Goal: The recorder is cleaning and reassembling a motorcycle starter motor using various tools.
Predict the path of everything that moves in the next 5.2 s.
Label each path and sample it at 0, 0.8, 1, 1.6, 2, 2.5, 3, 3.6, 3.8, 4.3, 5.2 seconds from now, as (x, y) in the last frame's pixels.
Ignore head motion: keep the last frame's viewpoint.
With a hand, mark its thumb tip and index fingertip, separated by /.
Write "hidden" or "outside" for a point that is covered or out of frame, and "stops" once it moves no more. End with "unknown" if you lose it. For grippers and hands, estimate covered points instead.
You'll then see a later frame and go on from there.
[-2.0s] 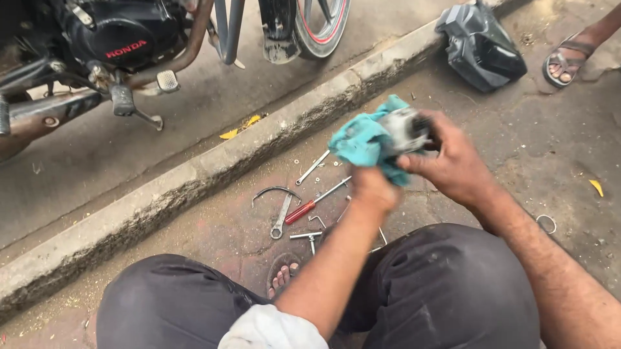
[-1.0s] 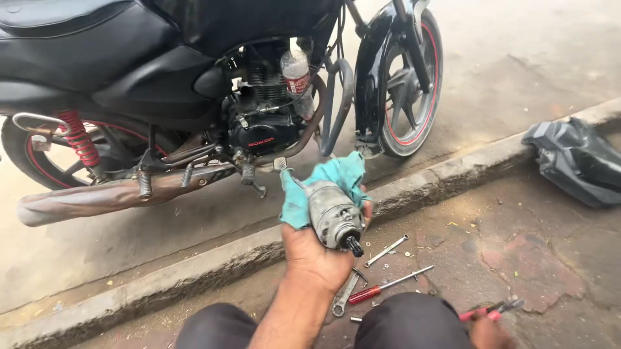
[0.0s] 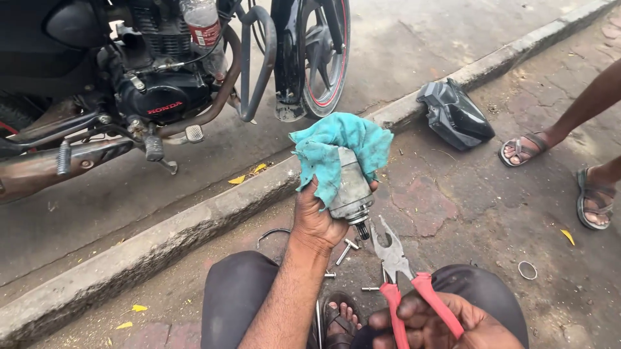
silver starter motor: (349, 189) (352, 197) (351, 195) (353, 197) (364, 199) (356, 194) (358, 195) (341, 188) (347, 181) (373, 192) (371, 199)
turquoise cleaning rag: (340, 142) (337, 148) (343, 142) (348, 143) (344, 146) (345, 144) (349, 144) (317, 153) (316, 160) (339, 164) (336, 164)
red-handled pliers: (403, 276) (408, 278) (403, 280) (405, 292) (419, 272) (407, 286) (404, 287) (428, 282) (404, 293) (400, 278) (405, 278)
left hand: (314, 174)/(341, 152) (324, 185)/(338, 149) (310, 188)/(347, 155) (309, 195)/(350, 154) (328, 191)/(343, 152) (316, 189)/(347, 157) (315, 193)/(348, 157) (312, 170)/(321, 147) (313, 162)/(328, 147) (345, 168)/(334, 153) (355, 174)/(316, 154)
right hand: (447, 348)/(408, 308) outside/(398, 298) outside/(398, 317) outside/(416, 337) outside/(406, 320) outside/(406, 322) outside/(404, 325) outside/(419, 301) outside/(391, 309) outside/(408, 321) outside/(406, 304)

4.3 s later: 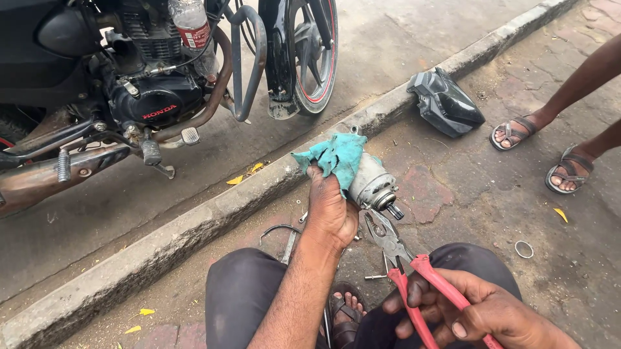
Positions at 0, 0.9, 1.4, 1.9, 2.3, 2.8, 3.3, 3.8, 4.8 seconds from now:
red-handled pliers: (403, 260) (407, 261) (420, 252) (407, 260) (416, 261) (411, 264) stops
left hand: (342, 159)/(330, 146) (352, 164)/(313, 148) (361, 163)/(315, 145) (359, 160)/(321, 143) (363, 157)/(319, 144) (363, 161)/(326, 145) (359, 158)/(323, 144) (362, 157)/(323, 146) (359, 160)/(330, 148)
right hand: (471, 338)/(413, 299) (457, 332)/(411, 285) (451, 328)/(425, 277) (465, 327)/(415, 290) (454, 333)/(418, 287) (451, 334)/(417, 293) (450, 335)/(406, 297) (443, 335)/(410, 289) (452, 333)/(412, 293)

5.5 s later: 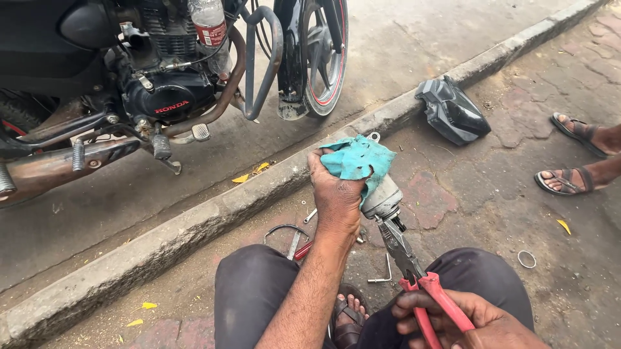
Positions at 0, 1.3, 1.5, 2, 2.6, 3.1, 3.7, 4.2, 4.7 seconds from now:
silver starter motor: (382, 195) (379, 195) (373, 195) (377, 196) (373, 196) (371, 194) (373, 197) (372, 199) (350, 187)
turquoise cleaning rag: (358, 159) (356, 159) (345, 159) (353, 161) (350, 159) (345, 158) (348, 162) (348, 159) (327, 161)
red-handled pliers: (413, 272) (414, 270) (414, 258) (406, 274) (401, 275) (408, 277) (415, 277) (421, 263) (430, 266)
left hand: (372, 161)/(339, 149) (370, 162)/(333, 152) (364, 160)/(322, 157) (368, 165)/(333, 152) (368, 166)/(329, 151) (364, 163)/(325, 153) (368, 163)/(326, 155) (358, 156)/(319, 152) (317, 161)/(324, 144)
right hand: (448, 344)/(404, 297) (446, 344)/(417, 302) (437, 339)/(414, 293) outside/(403, 303) (438, 346)/(400, 305) outside/(406, 291) outside/(404, 297) (434, 329)/(416, 281) (456, 340)/(427, 289)

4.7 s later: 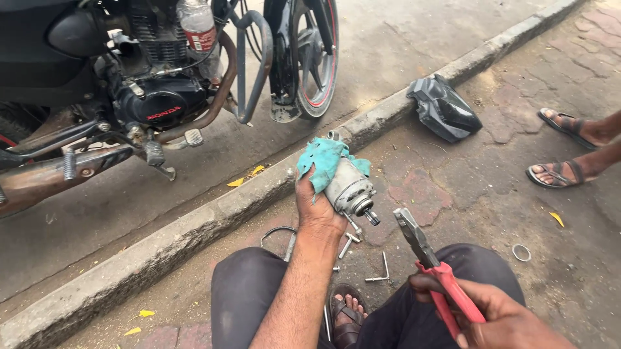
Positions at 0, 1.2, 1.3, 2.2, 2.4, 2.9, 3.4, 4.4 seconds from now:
silver starter motor: (347, 186) (349, 196) (352, 199) (355, 201) (353, 202) (353, 204) (354, 204) (348, 205)
turquoise cleaning rag: (324, 161) (322, 176) (325, 180) (331, 174) (328, 176) stops
left hand: (314, 162)/(320, 145) (314, 177)/(337, 160) (317, 175)/(334, 165) (333, 183)/(307, 171) (334, 182)/(306, 169) (333, 182)/(307, 170) (334, 183)/(307, 168) (325, 177)/(309, 167)
right hand: (458, 334)/(428, 284) (462, 264)/(451, 256) (460, 253)/(449, 247) (377, 213)/(370, 203) (385, 219)/(378, 209) (378, 216)/(377, 212) stops

